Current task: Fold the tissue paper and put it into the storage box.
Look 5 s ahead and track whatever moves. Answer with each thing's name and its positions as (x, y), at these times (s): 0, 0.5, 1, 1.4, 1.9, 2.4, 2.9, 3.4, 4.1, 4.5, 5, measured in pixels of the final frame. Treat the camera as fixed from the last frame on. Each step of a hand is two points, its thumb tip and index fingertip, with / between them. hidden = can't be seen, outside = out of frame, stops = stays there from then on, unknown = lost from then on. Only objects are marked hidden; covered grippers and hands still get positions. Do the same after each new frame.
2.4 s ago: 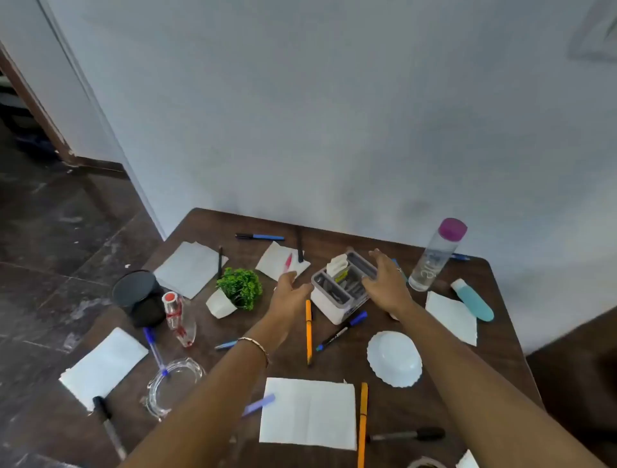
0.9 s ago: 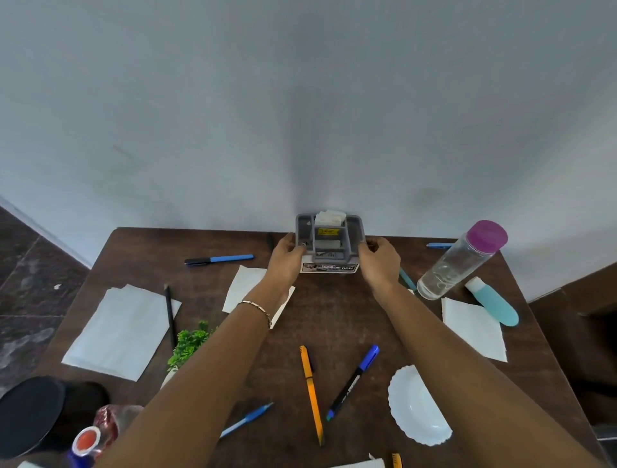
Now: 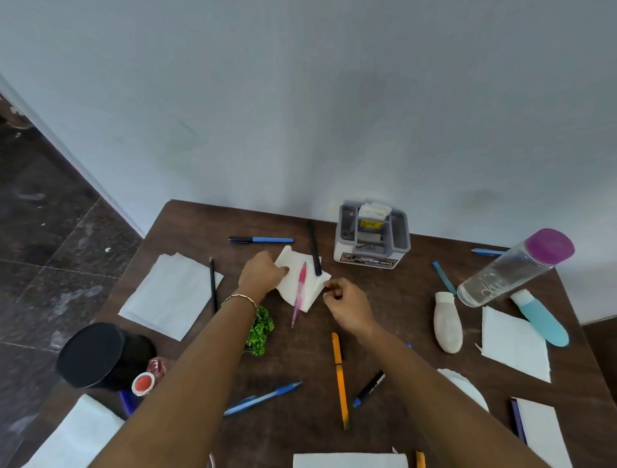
white tissue paper: (302, 278) (293, 255) (327, 318) (322, 327) (323, 326) (332, 330) (337, 325) (325, 317) (352, 283) (350, 211) (348, 205)
left hand: (288, 267)/(273, 262) (292, 241)/(284, 246) (307, 309)/(309, 300) (296, 321)/(309, 315) (283, 314)/(322, 309) (325, 332)/(331, 314) (330, 330)/(332, 318) (301, 299)/(340, 308) (365, 274)/(358, 263) (345, 196)/(339, 190) (347, 190)/(342, 191)
right hand: (328, 293)/(325, 284) (330, 295)/(330, 287) (359, 301)/(365, 291) (357, 304)/(361, 292) (348, 298)/(335, 296) (352, 292)/(345, 288) (348, 310)/(356, 298) (324, 332)/(327, 311) (358, 290)/(359, 281) (380, 245)/(387, 233) (385, 255)/(390, 242)

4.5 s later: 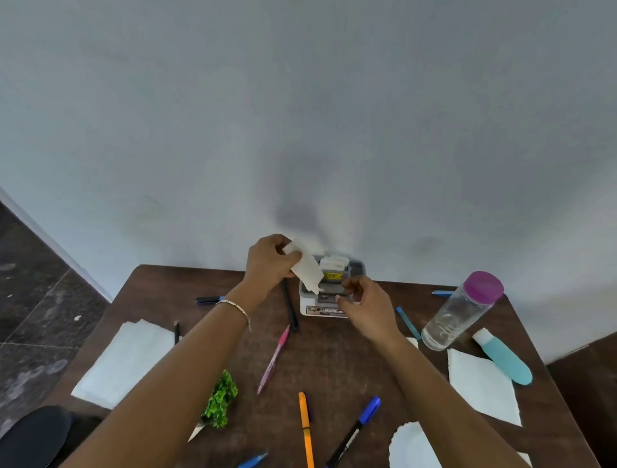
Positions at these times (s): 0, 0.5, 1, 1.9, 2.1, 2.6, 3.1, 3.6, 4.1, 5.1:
white tissue paper: (123, 365) (123, 365) (123, 365) (123, 365) (123, 365) (124, 358) (120, 356) (138, 341) (292, 362) (327, 411)
left hand: (299, 254)/(293, 248) (302, 247)/(298, 248) (306, 247)/(305, 248) (243, 292)/(238, 284) (159, 337)/(150, 326) (158, 379)/(150, 361) (136, 349)/(140, 343) (132, 316)/(122, 325) (226, 352)/(242, 358) (303, 417)/(309, 400)
right hand: (336, 297)/(342, 285) (344, 306)/(348, 293) (343, 306)/(346, 293) (313, 315)/(316, 297) (268, 330)/(269, 318) (223, 354)/(217, 349) (227, 348)/(222, 350) (221, 354)/(224, 345) (318, 351)/(303, 356) (333, 399)/(355, 371)

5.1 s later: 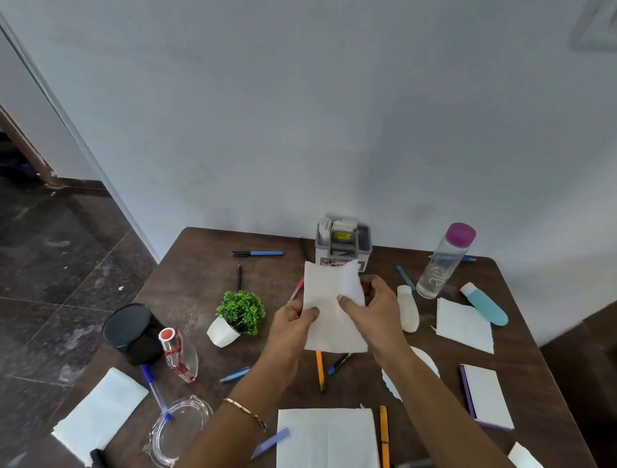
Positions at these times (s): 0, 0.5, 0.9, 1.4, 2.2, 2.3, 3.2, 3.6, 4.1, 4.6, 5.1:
white tissue paper: (334, 307) (314, 305) (320, 306) (320, 305) (325, 306) (324, 304) (341, 274) (354, 250) (371, 226) (364, 230) (362, 233)
left hand: (316, 307)/(321, 301) (316, 290)/(322, 297) (303, 289)/(315, 288) (304, 293)/(307, 287) (325, 303)/(316, 293) (324, 308)/(318, 295) (339, 263)/(331, 257) (353, 251)/(338, 247) (334, 244)/(317, 237) (328, 242)/(313, 238) (323, 243)/(314, 239)
right hand: (338, 293)/(354, 278) (309, 315)/(316, 292) (346, 284)/(341, 281) (337, 295)/(331, 295) (334, 305)/(336, 288) (333, 303)/(335, 288) (362, 266)/(351, 258) (357, 248)/(351, 250) (372, 227)/(384, 215) (367, 231)/(372, 218) (365, 228)/(371, 223)

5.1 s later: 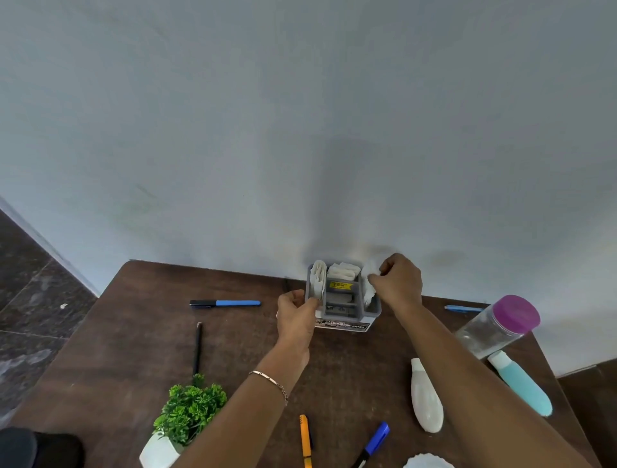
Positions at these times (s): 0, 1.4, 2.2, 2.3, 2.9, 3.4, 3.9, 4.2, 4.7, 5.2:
white tissue paper: outside outside outside outside outside outside outside outside (311, 407) (345, 286)
left hand: (317, 300)/(303, 292) (270, 392)/(258, 381) outside outside outside outside outside outside/(272, 430) (309, 401)/(304, 380) (339, 270)/(344, 267)
right hand: (373, 278)/(380, 271) (356, 375)/(337, 379) outside outside outside outside outside outside (312, 433)/(307, 412) (364, 335)/(366, 323)

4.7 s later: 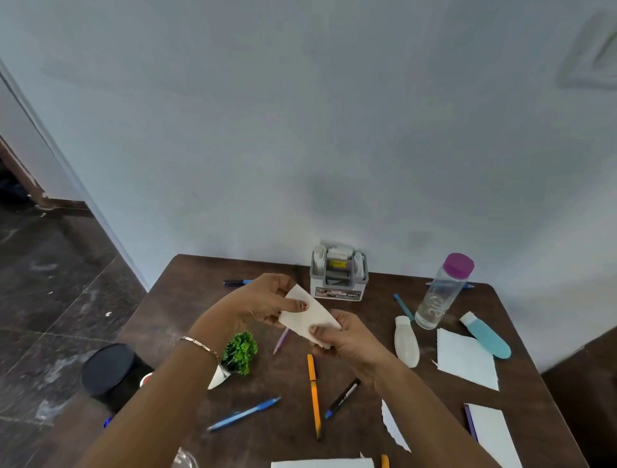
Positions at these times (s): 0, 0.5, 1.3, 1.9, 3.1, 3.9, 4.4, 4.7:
white tissue paper: (308, 316) (336, 255) (345, 264) (340, 265) stops
white tissue paper: (467, 359) (467, 359) (467, 359) (463, 355) (434, 363) (348, 340) (351, 348) (345, 344)
left hand: (307, 308)/(304, 300) (331, 242)/(335, 241) (346, 253)/(351, 246) (436, 358)/(437, 353) (430, 357)/(425, 353) (329, 344)/(325, 330) (323, 333)/(332, 328) (310, 307)/(334, 329)
right hand: (309, 329)/(307, 322) (351, 289)/(352, 280) (362, 307)/(362, 301) (447, 370)/(461, 352) (455, 368)/(454, 349) (378, 340)/(375, 327) (377, 331)/(370, 321) (370, 333)/(361, 322)

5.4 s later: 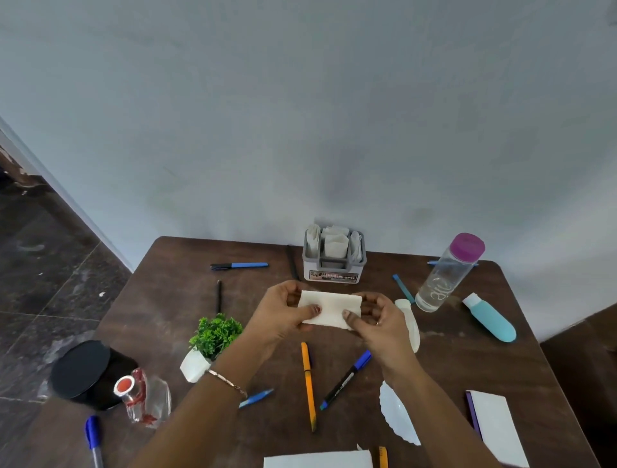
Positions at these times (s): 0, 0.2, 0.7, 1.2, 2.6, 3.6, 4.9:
white tissue paper: (330, 310) (327, 268) (337, 254) (341, 257) (334, 262) stops
white tissue paper: (318, 460) (318, 460) (318, 460) (318, 460) (315, 467) (293, 463) (301, 362)
left hand: (321, 308)/(316, 295) (310, 258)/(314, 250) (332, 235)/(339, 239) (338, 256)/(347, 244) outside outside (289, 401)/(292, 390)
right hand: (342, 312)/(356, 295) (349, 296)/(360, 281) (350, 303)/(356, 291) (369, 318)/(375, 308) outside/(347, 462) outside (309, 380)/(314, 371)

